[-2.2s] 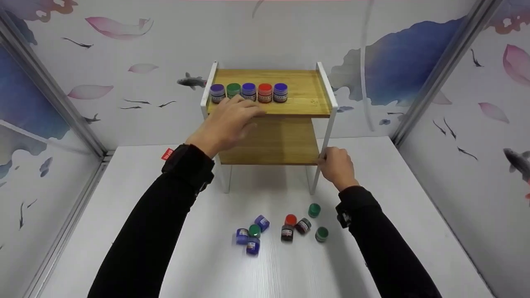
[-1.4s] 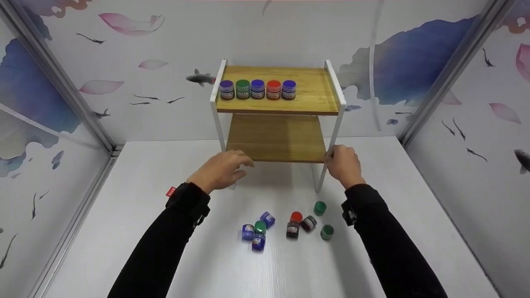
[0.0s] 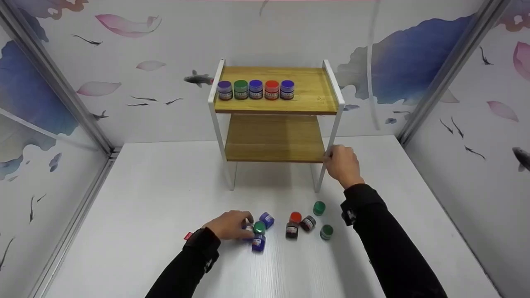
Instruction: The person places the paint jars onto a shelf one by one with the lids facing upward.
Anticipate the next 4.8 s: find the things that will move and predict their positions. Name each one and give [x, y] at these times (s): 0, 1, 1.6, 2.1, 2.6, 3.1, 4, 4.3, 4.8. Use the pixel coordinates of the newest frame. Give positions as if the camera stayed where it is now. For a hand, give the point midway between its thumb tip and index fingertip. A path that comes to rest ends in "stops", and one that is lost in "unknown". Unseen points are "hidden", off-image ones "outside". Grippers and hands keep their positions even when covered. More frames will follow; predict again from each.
light blue paint jar: [248, 230] [244, 222] [245, 219] [247, 221] [247, 218] [250, 211] [254, 198] [265, 190] [276, 173]
left hand: [258, 230] [250, 223] [253, 218] [255, 217] [254, 215] [258, 209] [264, 197] [273, 191] [284, 174]

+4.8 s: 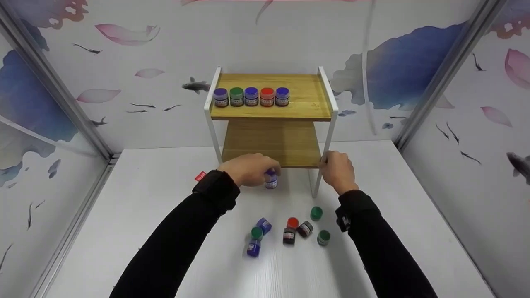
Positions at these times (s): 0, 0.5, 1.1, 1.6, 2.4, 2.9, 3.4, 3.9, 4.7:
light blue paint jar: [271, 179] [287, 159] [300, 118] [301, 100] stops
left hand: [280, 179] [295, 160] [309, 118] [310, 104] [305, 97] [310, 94] [308, 102] [301, 123] [280, 165]

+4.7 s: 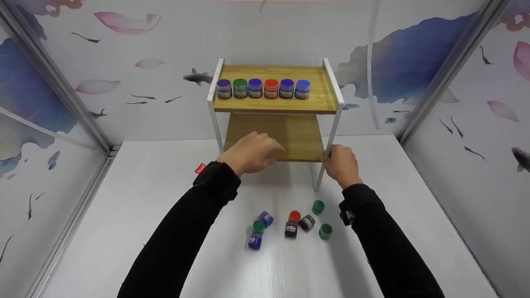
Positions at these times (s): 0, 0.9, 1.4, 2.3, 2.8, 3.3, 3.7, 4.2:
left hand: [283, 158] [268, 208] [259, 229] [260, 243] [259, 247] [262, 247] stops

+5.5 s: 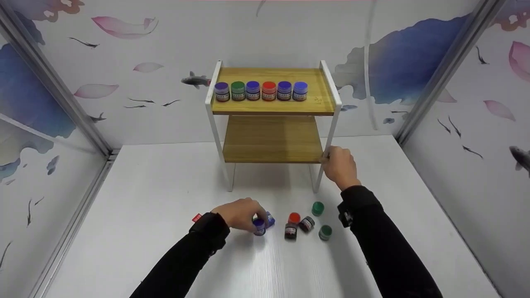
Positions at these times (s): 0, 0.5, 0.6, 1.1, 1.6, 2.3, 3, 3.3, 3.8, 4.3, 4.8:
dark blue paint jar: [259, 227] [263, 216] [264, 214] [274, 201] [282, 182] [300, 155] [312, 115] [314, 99] [317, 91] stops
left hand: [268, 231] [270, 218] [272, 218] [282, 205] [290, 184] [309, 159] [323, 118] [324, 99] [326, 91] stops

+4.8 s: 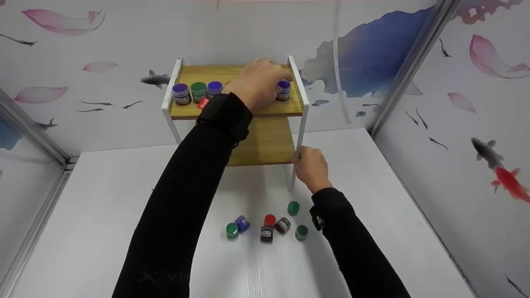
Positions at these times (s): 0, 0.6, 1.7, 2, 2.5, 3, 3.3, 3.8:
left hand: [291, 88] [286, 113] [239, 167] [219, 176] [189, 177] [197, 163] stops
right hand: [299, 161] [299, 160] [298, 161] [300, 161] [304, 174] [282, 185] [262, 198] [244, 214]

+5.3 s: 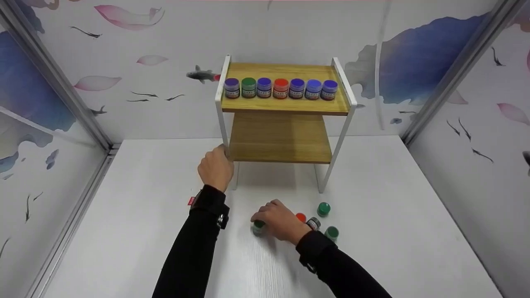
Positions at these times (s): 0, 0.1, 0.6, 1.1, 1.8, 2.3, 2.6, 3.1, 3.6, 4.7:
green paint jar: [258, 227] [259, 225] [260, 210] [260, 187] [250, 156] [243, 149] [240, 146] stops
right hand: [262, 224] [261, 223] [264, 209] [264, 187] [252, 155] [245, 148] [244, 146] [242, 144] [247, 140] [265, 169]

